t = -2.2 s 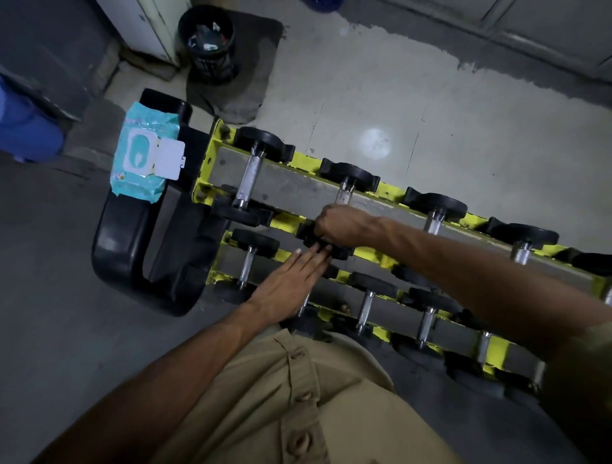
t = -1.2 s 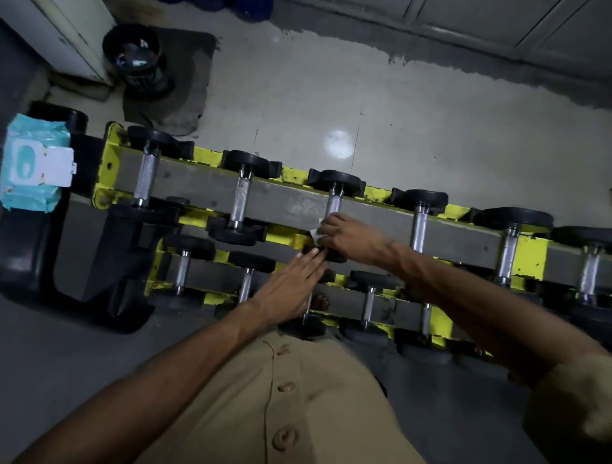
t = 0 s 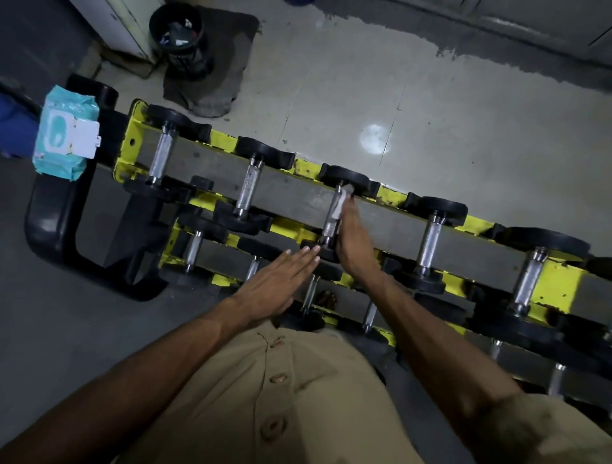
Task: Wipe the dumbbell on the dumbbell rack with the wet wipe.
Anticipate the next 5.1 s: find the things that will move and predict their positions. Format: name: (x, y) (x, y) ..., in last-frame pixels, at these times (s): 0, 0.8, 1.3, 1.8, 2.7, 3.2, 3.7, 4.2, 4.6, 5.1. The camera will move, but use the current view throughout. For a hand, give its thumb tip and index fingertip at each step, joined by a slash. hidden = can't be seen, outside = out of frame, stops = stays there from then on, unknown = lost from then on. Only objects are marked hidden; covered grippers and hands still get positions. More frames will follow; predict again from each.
white wet wipe: (344, 194) (346, 193) (339, 192) (325, 235) (334, 241) (350, 201) (344, 203) (331, 211) (321, 217) (326, 228)
right hand: (341, 226)/(346, 196) (349, 200)/(347, 195) (347, 219)/(336, 201) (342, 245)/(328, 237) (340, 244)/(338, 245) (350, 204)/(346, 201) (346, 213)/(344, 202) (322, 223)/(327, 220) (335, 236)/(326, 224) (341, 248)/(332, 239)

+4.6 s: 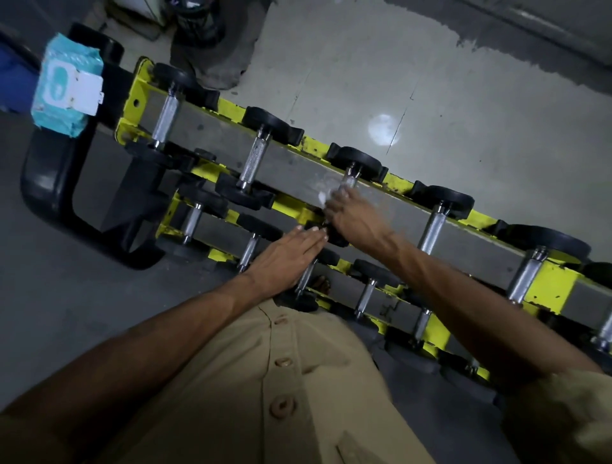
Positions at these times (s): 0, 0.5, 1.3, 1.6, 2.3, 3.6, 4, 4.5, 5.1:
white wet wipe: (325, 197) (330, 208) (381, 225) (380, 221) (338, 211) (325, 206) (344, 179) (331, 211) (354, 186)
left hand: (293, 264)/(321, 234) (291, 265)/(320, 232) (338, 239)/(349, 233) (333, 236)/(342, 227) (320, 242)/(331, 228) (302, 276)/(330, 243) (307, 271)/(332, 238) (316, 266)/(332, 228) (311, 271)/(330, 228)
right hand: (337, 217)/(329, 204) (342, 230)/(334, 220) (383, 233)/(383, 230) (382, 229)/(382, 225) (340, 217)/(343, 216) (340, 219)/(330, 210) (349, 202)/(343, 190) (339, 216)/(340, 212) (354, 194)/(345, 200)

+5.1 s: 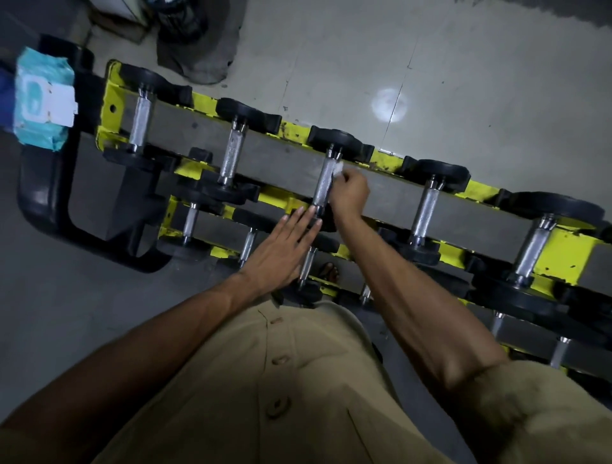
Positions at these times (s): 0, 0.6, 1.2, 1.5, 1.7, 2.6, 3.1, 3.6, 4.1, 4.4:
white wet wipe: (338, 169) (332, 191) (328, 158) (321, 157) (314, 204) (312, 204) (308, 200) (305, 196) (317, 204) (324, 209)
left hand: (301, 262)/(314, 216) (300, 265)/(312, 215) (297, 262)/(313, 217) (296, 263)/(315, 217) (293, 251)/(313, 219) (285, 254)/(302, 217) (290, 252)/(308, 219) (287, 254)/(308, 219) (303, 266)/(309, 222) (305, 267)/(305, 221)
right hand: (339, 177)/(330, 185) (333, 194)/(328, 212) (327, 188)/(326, 169) (330, 178)/(327, 161) (318, 201)/(312, 196) (315, 209)/(318, 212) (313, 203)/(306, 197) (314, 186)/(311, 183) (315, 213)/(318, 212) (335, 213)/(333, 213)

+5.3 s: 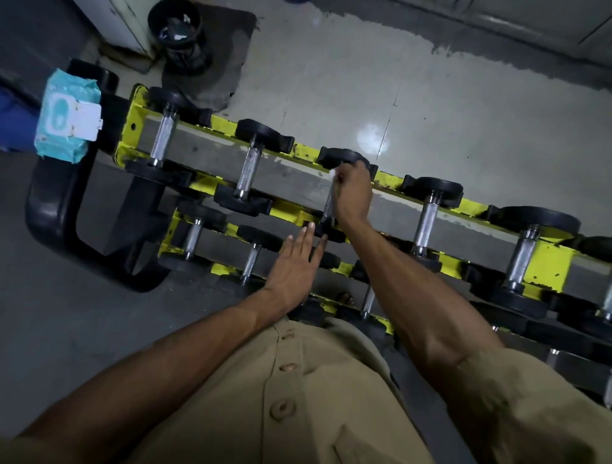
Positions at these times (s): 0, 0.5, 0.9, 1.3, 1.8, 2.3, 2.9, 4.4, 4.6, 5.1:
white wet wipe: (333, 175) (316, 216) (420, 227) (420, 237) (421, 249) (429, 252) hidden hidden hidden (438, 207)
left hand: (314, 276)/(319, 230) (316, 277)/(322, 238) (383, 300)/(407, 261) (402, 307)/(420, 269) (407, 308)/(421, 268) (407, 306)/(422, 268) (406, 310)/(420, 270) (411, 305)/(436, 269) stops
right hand: (339, 176)/(337, 175) (321, 209)/(321, 206) (424, 229)/(420, 226) (420, 252)/(416, 250) (427, 247)/(421, 246) (435, 256)/(437, 255) (413, 252)/(411, 245) (437, 216)/(436, 215) (422, 231)/(421, 227) (447, 211)/(442, 209)

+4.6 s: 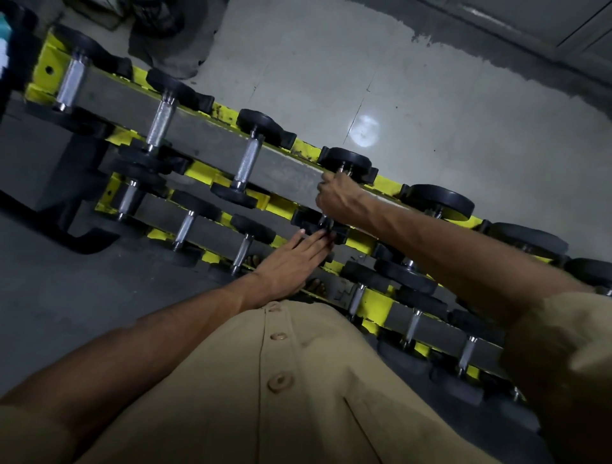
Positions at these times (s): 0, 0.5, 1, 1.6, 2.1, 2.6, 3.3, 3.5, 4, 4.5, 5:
white wet wipe: hidden (341, 177) (345, 190) (337, 199) (321, 211) (338, 204) (335, 182) hidden hidden hidden (330, 222)
right hand: (326, 201)/(329, 198) (349, 182)/(346, 180) (349, 185)/(344, 187) (337, 199)/(337, 199) (329, 212)/(325, 211) (342, 203)/(343, 204) (346, 190)/(340, 184) (338, 195)/(334, 185) (324, 218)/(319, 215) (326, 228)/(323, 224) (332, 225)/(332, 224)

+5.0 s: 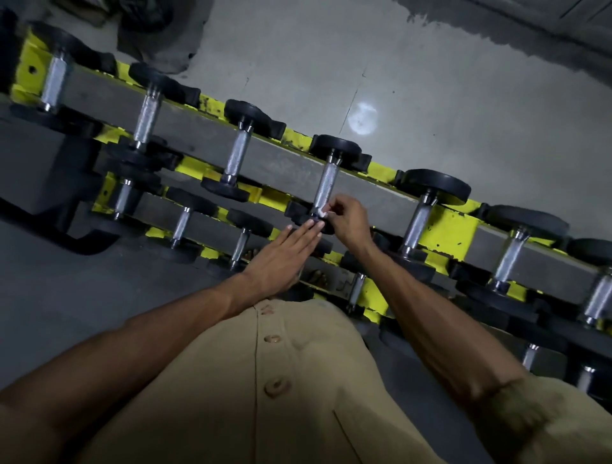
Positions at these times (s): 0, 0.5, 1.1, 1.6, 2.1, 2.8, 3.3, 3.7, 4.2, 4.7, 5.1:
white wet wipe: (324, 212) (334, 167) (339, 163) (337, 168) (321, 187) (313, 207) (333, 200) (349, 201) (346, 215) (324, 210) (330, 175)
left hand: (298, 266)/(317, 228) (300, 265)/(320, 228) (300, 267)/(319, 228) (299, 268)/(318, 232) (295, 264)/(318, 228) (300, 269)/(317, 232) (301, 266)/(320, 229) (307, 244)/(327, 219) (294, 229)/(317, 211) (299, 231)/(313, 218) (296, 259)/(315, 221)
right hand: (326, 215)/(326, 214) (339, 168)/(338, 168) (341, 164)/(342, 165) (331, 184)/(340, 164) (336, 220)/(319, 189) (320, 221)/(318, 215) (333, 206)/(333, 203) (350, 207)/(351, 203) (349, 215)/(349, 215) (338, 224)/(324, 216) (333, 190)/(333, 179)

